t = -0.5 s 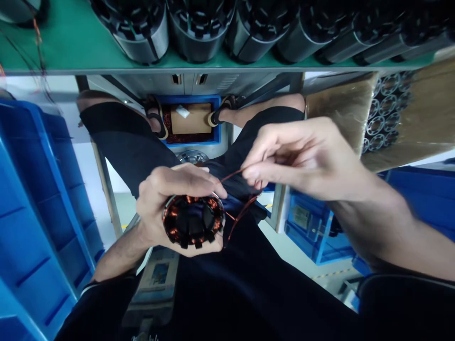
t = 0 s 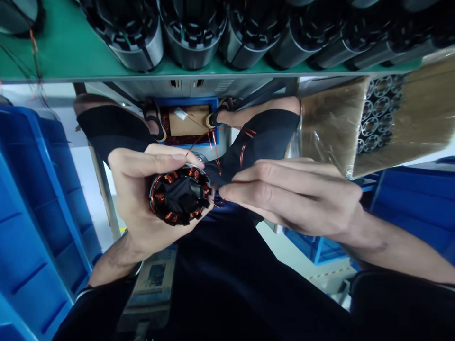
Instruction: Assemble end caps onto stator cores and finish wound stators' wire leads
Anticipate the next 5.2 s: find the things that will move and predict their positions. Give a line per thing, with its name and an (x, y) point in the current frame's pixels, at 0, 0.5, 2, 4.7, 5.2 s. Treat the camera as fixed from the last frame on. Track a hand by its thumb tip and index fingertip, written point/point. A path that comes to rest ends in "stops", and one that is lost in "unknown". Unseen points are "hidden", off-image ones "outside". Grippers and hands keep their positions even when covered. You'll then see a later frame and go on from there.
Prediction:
copper-wound stator: (181, 196) (184, 201) (222, 183) (192, 174) (175, 163)
blue-handled wire cutters: hidden hidden hidden (350, 156) (248, 119)
left hand: (220, 219)/(181, 163) (227, 218)/(197, 174) unknown

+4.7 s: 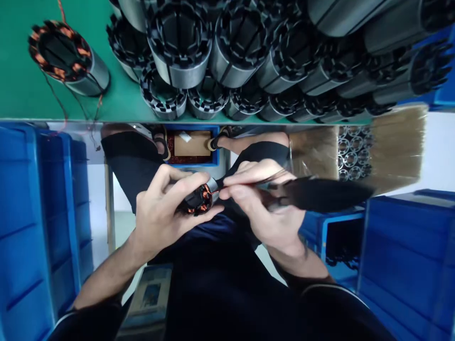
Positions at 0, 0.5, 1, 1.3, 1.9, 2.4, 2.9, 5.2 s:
copper-wound stator: (200, 196) (188, 187) (176, 177) (180, 182) (180, 164) (174, 161) (185, 168) (195, 191)
blue-handled wire cutters: (306, 194) (245, 161) (219, 201) (218, 203) (200, 168) (197, 165) (198, 161) (225, 195)
right hand: (219, 178)/(220, 170) (201, 178)/(206, 191) (218, 207)/(196, 177) (219, 208)/(197, 181) (194, 169)/(197, 180) (184, 157)/(193, 168) (185, 163)/(192, 170) (219, 196)/(204, 185)

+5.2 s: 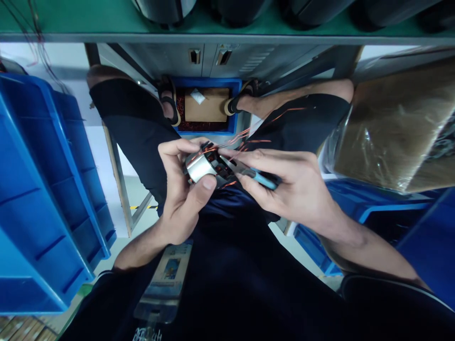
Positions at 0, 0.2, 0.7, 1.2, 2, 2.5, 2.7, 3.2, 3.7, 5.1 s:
copper-wound stator: (206, 166) (204, 165) (205, 169) (106, 199) outside outside outside outside outside hidden
copper-wound stator: outside outside outside outside outside outside outside outside outside (165, 146)
blue-handled wire cutters: (249, 172) (249, 167) (245, 174) (253, 154) (195, 196) (195, 194) (195, 194) (195, 192) (241, 190) (240, 187)
left hand: (213, 180)/(199, 154) (194, 157)/(188, 153) (205, 165)/(197, 163) unknown
right hand: (239, 172)/(219, 156) (245, 166)/(218, 138) (249, 171)/(215, 148) (214, 180)/(211, 163) (175, 203)/(153, 205) unknown

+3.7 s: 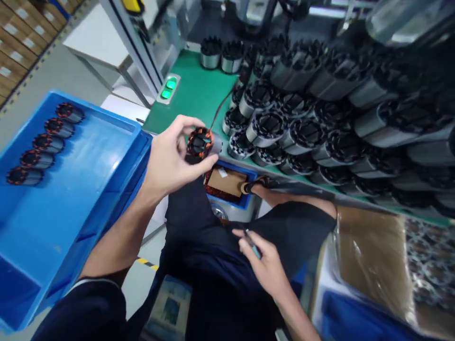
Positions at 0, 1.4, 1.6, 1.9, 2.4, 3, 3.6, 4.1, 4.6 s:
copper-wound stator: (201, 145) (222, 195) (223, 198) (225, 201) (221, 192) (221, 197) (228, 210) (232, 215) (235, 218)
blue-handled wire cutters: (252, 244) (254, 236) (244, 230) (245, 232) (233, 204) (236, 193) (257, 233) (259, 238) (257, 232)
left hand: (216, 156)/(206, 128) (225, 202)/(216, 198) (232, 215)/(229, 208) (230, 211)/(224, 208) (225, 193)/(218, 194) (231, 212)/(224, 195) (226, 213)/(233, 197) (233, 224)/(237, 200) (240, 234)/(240, 205)
right hand: (240, 233)/(231, 230) (248, 234)/(239, 226) (241, 232)/(231, 219) (240, 233)/(230, 220) (226, 199)/(224, 210) (223, 204)/(222, 203) (253, 233)/(238, 209) (251, 234)/(240, 216) (253, 228)/(242, 203)

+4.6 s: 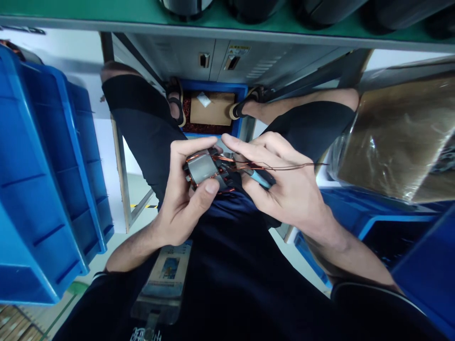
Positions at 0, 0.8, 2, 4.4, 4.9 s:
copper-wound stator: (208, 169) (214, 182) (208, 170) hidden hidden
blue-handled wire cutters: (250, 171) (247, 178) (267, 156) outside hidden
left hand: (220, 194)/(215, 142) (210, 160)/(210, 160) (222, 194)/(210, 152) unknown
right hand: (245, 167)/(221, 136) (245, 172)/(214, 154) (234, 178)/(224, 163) (127, 214)/(101, 182) unknown

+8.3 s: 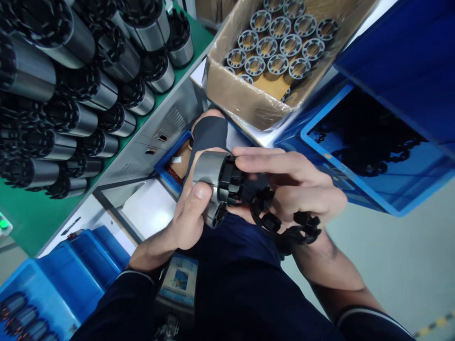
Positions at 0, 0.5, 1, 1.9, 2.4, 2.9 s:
steel stator core: hidden hidden (207, 155) (178, 149) (193, 149) hidden
steel stator core: hidden hidden (218, 192) (201, 185) (204, 187) (248, 177)
black plastic end cap: (231, 180) (227, 168) (223, 154) (197, 146) (209, 148) hidden
black plastic end cap: (274, 216) hidden hidden (218, 188) (221, 188) (250, 166)

